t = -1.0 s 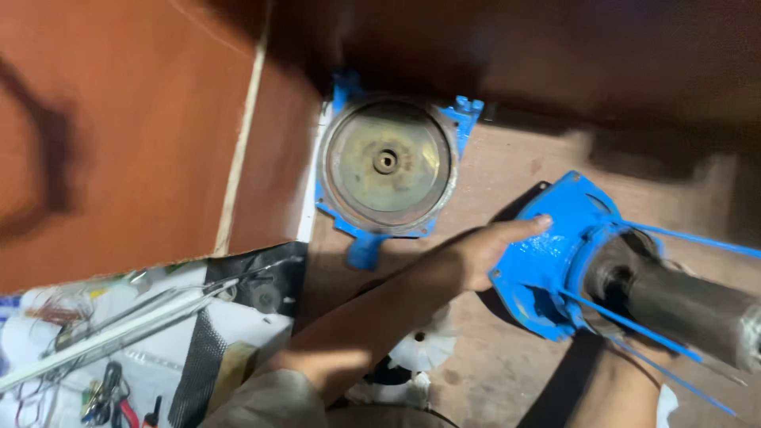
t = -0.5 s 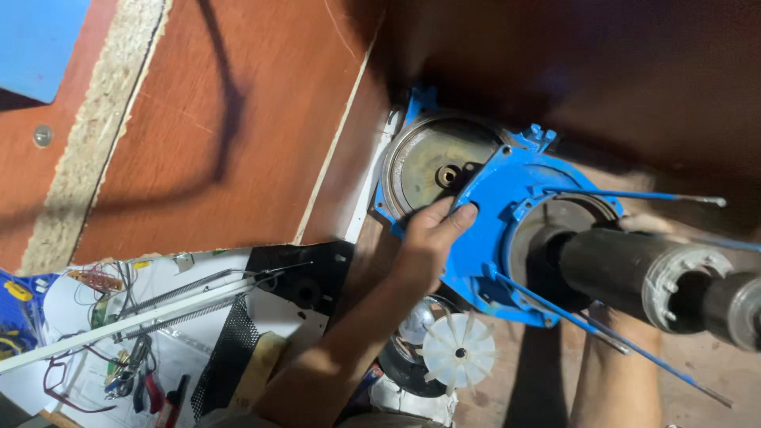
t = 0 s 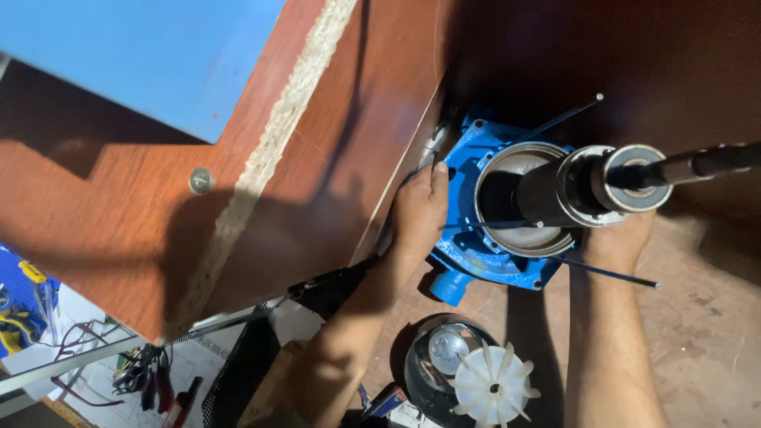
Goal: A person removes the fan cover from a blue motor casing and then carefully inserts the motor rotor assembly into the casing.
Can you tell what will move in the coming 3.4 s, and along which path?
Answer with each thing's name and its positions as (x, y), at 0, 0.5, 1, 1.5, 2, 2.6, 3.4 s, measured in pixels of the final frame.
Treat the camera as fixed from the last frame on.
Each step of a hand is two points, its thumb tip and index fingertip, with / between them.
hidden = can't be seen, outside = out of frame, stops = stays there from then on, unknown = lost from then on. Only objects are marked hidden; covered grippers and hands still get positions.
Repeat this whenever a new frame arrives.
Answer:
white plastic motor fan: (493, 386) (493, 386) (493, 386) (493, 386) (500, 398) (477, 386) (472, 389)
left hand: (441, 171)/(445, 188) (446, 184)/(439, 162) (447, 179)/(441, 156) (432, 272)/(421, 238) (421, 413)/(428, 383) outside/(447, 392) (411, 343)/(398, 306)
right hand: (594, 174)/(612, 172) (580, 184)/(575, 189) (565, 158)/(573, 158) (579, 289)/(584, 265) (516, 413)/(533, 392) (476, 420)/(518, 381) (517, 408)/(524, 380)

